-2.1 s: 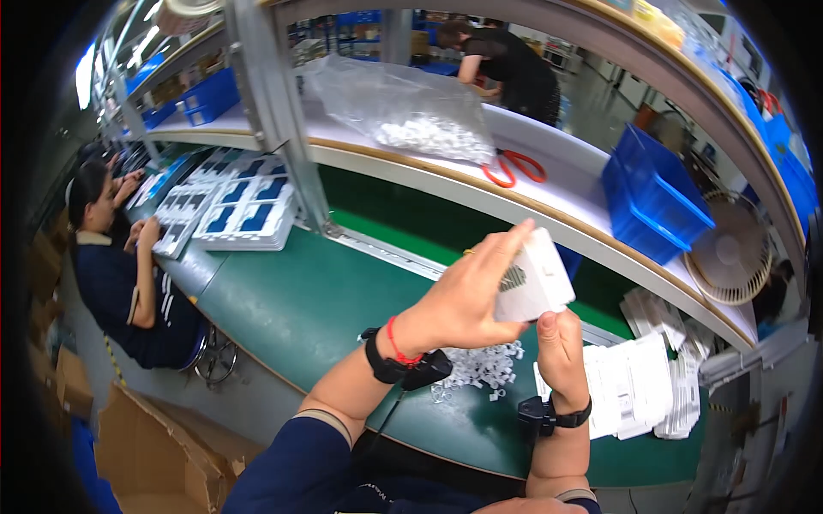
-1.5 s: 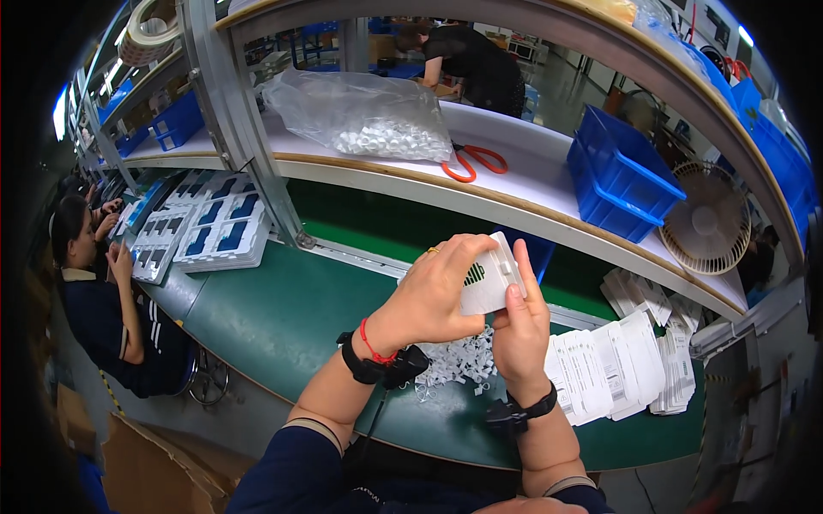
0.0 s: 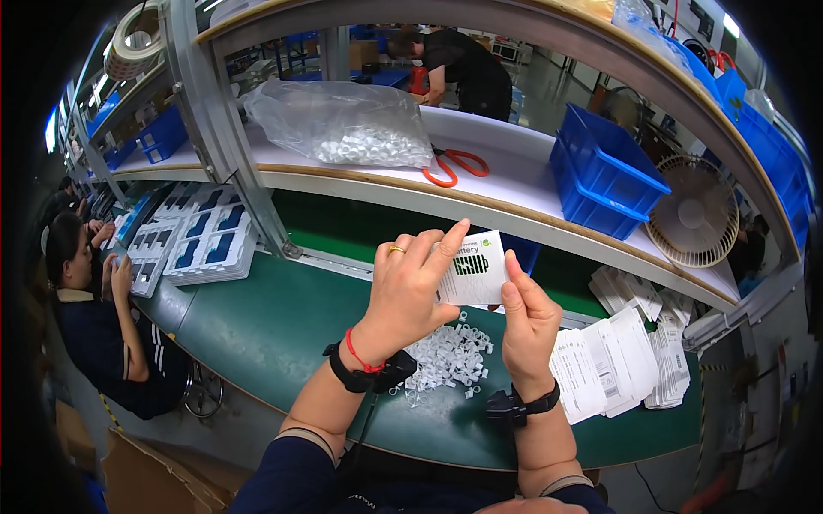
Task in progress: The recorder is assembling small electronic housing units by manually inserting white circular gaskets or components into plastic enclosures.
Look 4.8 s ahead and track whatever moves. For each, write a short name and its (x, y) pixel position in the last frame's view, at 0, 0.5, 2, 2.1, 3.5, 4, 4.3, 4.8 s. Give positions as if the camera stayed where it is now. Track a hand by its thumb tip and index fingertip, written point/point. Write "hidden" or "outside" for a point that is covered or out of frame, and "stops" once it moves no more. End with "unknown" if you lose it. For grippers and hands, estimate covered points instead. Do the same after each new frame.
white battery packaging box: (460, 271) (469, 270) (317, 317) (318, 317) (319, 324) stops
white battery packaging box: hidden hidden (540, 386) (540, 386) (569, 301) (478, 311) (480, 289) (475, 314)
left hand: (447, 300)/(465, 222) (460, 305)/(462, 224) (336, 341)/(338, 324) (331, 344)/(334, 327) (463, 309)/(482, 291) (471, 311)/(465, 297) (470, 307)/(468, 299) (460, 282)/(456, 282)
right hand: (501, 288)/(504, 255) (492, 287)/(508, 247) (553, 325)/(560, 305) (558, 337)/(565, 318) (589, 313)/(624, 266) (483, 307)/(482, 299) (486, 301)/(490, 299) (484, 303)/(485, 268)

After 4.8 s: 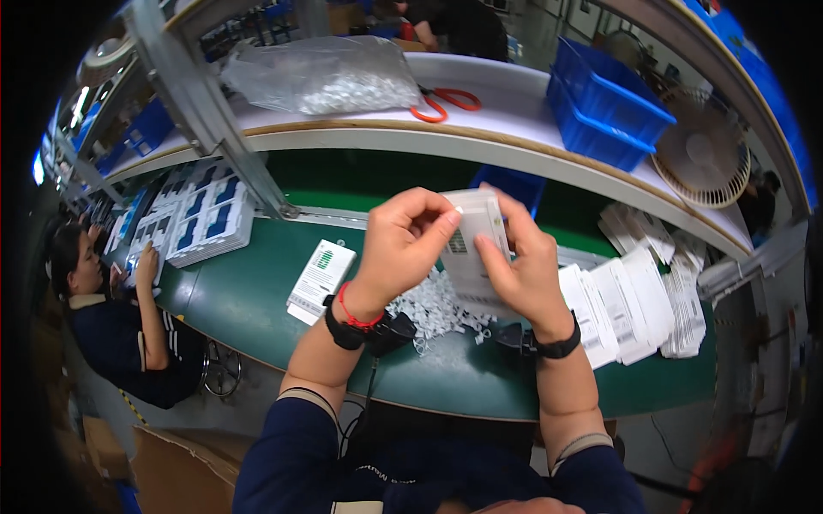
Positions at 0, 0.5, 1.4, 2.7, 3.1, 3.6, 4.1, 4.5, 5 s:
white battery packaging box: (475, 251) (471, 253) (473, 257) (465, 293) (483, 263) (442, 269) (444, 279) (454, 270) (475, 245)
left hand: (455, 217)/(451, 218) (452, 214)/(452, 214) (453, 221)/(453, 221) (508, 281)/(494, 215) (491, 243)/(470, 215) (387, 283)/(466, 144) (400, 320)/(466, 151) (423, 301)/(468, 151) (468, 251)/(483, 192)
right hand: (483, 238)/(480, 200) (476, 244)/(469, 205) (478, 254)/(467, 214) (530, 253)/(556, 249) (539, 226)/(537, 212) (481, 261)/(457, 250) (486, 292)/(464, 264) (481, 286)/(471, 265) (522, 253)/(517, 264)

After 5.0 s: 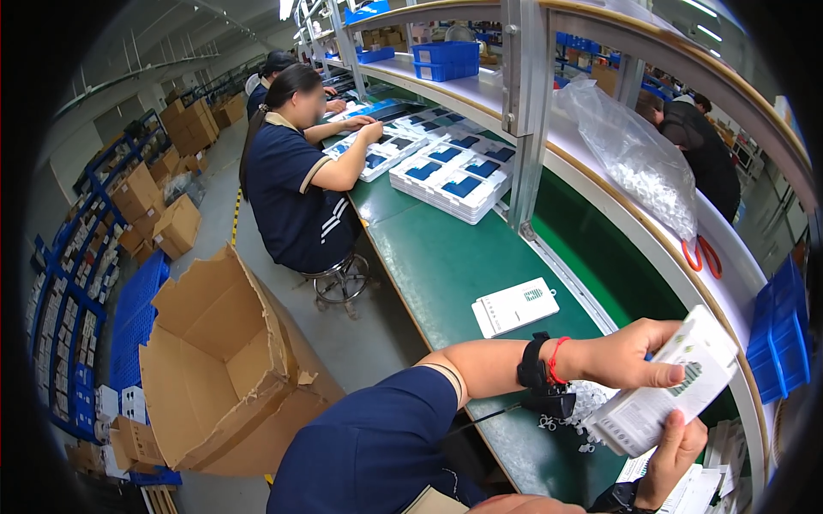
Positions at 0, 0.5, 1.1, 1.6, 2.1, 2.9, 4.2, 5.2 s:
white battery packaging box: (665, 383) (683, 372) (695, 387) (689, 381) (674, 366) (666, 364) (687, 354) (685, 354)
small white plastic hang hook: hidden hidden hidden hidden hidden (701, 391) (719, 368) (717, 353)
left hand: (674, 387)/(695, 350) (678, 390)/(670, 389) (672, 405)/(644, 407) (659, 410)/(707, 332) (655, 399)/(705, 323) (635, 391)/(700, 358) (645, 377)/(689, 317) (648, 379)/(686, 311)
right hand: (679, 412)/(664, 416) (680, 408)/(658, 418) (701, 424)/(692, 399) (697, 394)/(685, 383) (704, 397)/(694, 367) (676, 383)/(681, 372) (690, 383)/(688, 378) (672, 376)/(693, 362)

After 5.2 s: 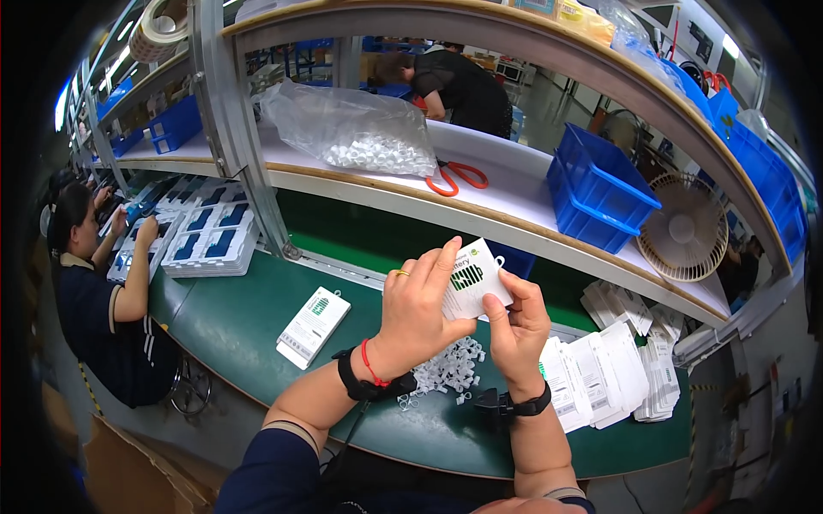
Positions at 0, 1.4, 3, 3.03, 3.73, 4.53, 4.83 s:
white battery packaging box: (463, 283) (293, 312) stops
white battery packaging box: hidden (530, 385) (495, 318) (496, 319) (488, 333) (480, 314) (478, 319)
small white plastic hang hook: (500, 261) hidden (322, 279) stops
small white plastic hang hook: hidden hidden (482, 307) (483, 307) (479, 286) hidden hidden
left hand: (463, 315)/(456, 239) (378, 317)/(360, 273) (481, 310)/(486, 292) (482, 311)/(487, 293) (475, 290)/(472, 289) (476, 295)/(473, 297) (479, 316)/(480, 310)
right hand: (484, 299)/(499, 274) (532, 365)/(553, 347) (495, 314)/(492, 303) (495, 314)/(494, 304) (493, 321)/(491, 281) (477, 336)/(484, 289) (497, 340)/(498, 316)

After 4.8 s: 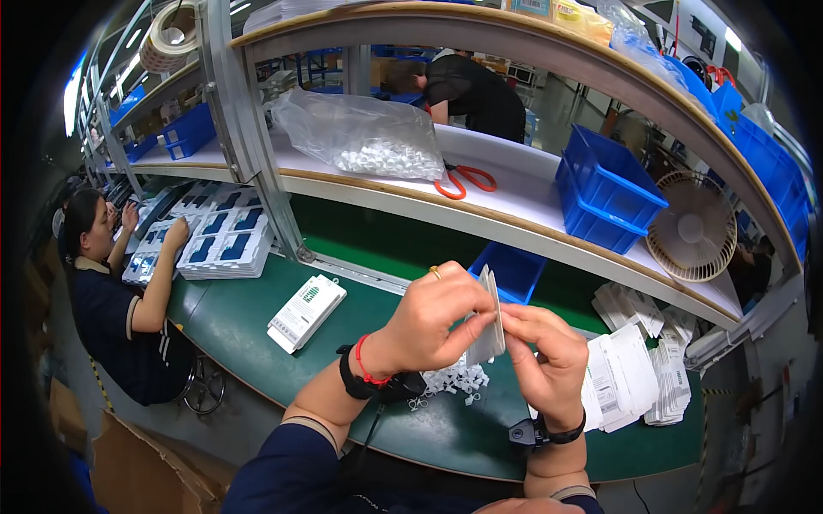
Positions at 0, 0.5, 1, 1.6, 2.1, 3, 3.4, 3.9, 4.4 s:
white battery packaging box: (486, 319) (482, 374) (468, 305) (449, 340) (454, 344) (468, 335) (476, 343) (455, 340) (460, 338)
small white plastic hang hook: hidden (516, 348) (475, 264) (454, 289) (458, 299) hidden hidden (450, 289) (453, 290)
left hand: (487, 316)/(488, 309) (506, 363)/(507, 288) (467, 295)/(447, 283) (393, 379)/(484, 232) (379, 388)/(489, 241) (439, 367)/(491, 238) (468, 377)/(488, 244) (366, 356)/(487, 233) (417, 359)/(489, 233)
right hand: (505, 340)/(505, 316) (526, 344)/(538, 344) (515, 311)/(505, 306) (461, 363)/(456, 344) (463, 362)/(455, 343) (482, 339)/(512, 299) (478, 339)/(507, 301) (471, 359)/(468, 351) (470, 357)/(473, 351)

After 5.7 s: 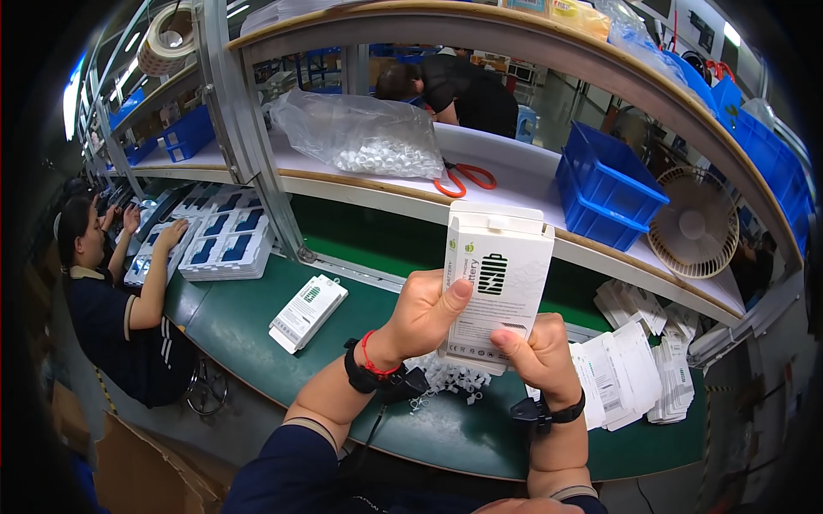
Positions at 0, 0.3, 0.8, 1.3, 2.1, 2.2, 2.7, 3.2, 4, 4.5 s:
white battery packaging box: (495, 285) (509, 323) (498, 285) (488, 282) (464, 304) (463, 302) (499, 298) (495, 299) (490, 283) (479, 274)
small white plastic hang hook: (496, 224) (502, 241) (510, 267) (504, 268) (520, 298) (522, 301) hidden hidden (546, 272) (532, 264)
left hand: (467, 285)/(491, 290) (496, 321)/(494, 328) (494, 319)/(490, 231) (500, 324)/(482, 232) (486, 323)/(513, 253) (487, 321)/(519, 262) (488, 333)/(505, 248) (488, 329)/(508, 251) (488, 317)/(488, 237) (479, 308)/(475, 228)
right hand: (491, 334)/(488, 336) (544, 318)/(518, 307) (492, 305)/(491, 315) (521, 297)/(504, 270) (510, 305)/(509, 285) (510, 301)/(512, 286) (549, 289)/(547, 286) (546, 297)/(547, 286) (548, 293)/(544, 292) (520, 304)/(529, 285)

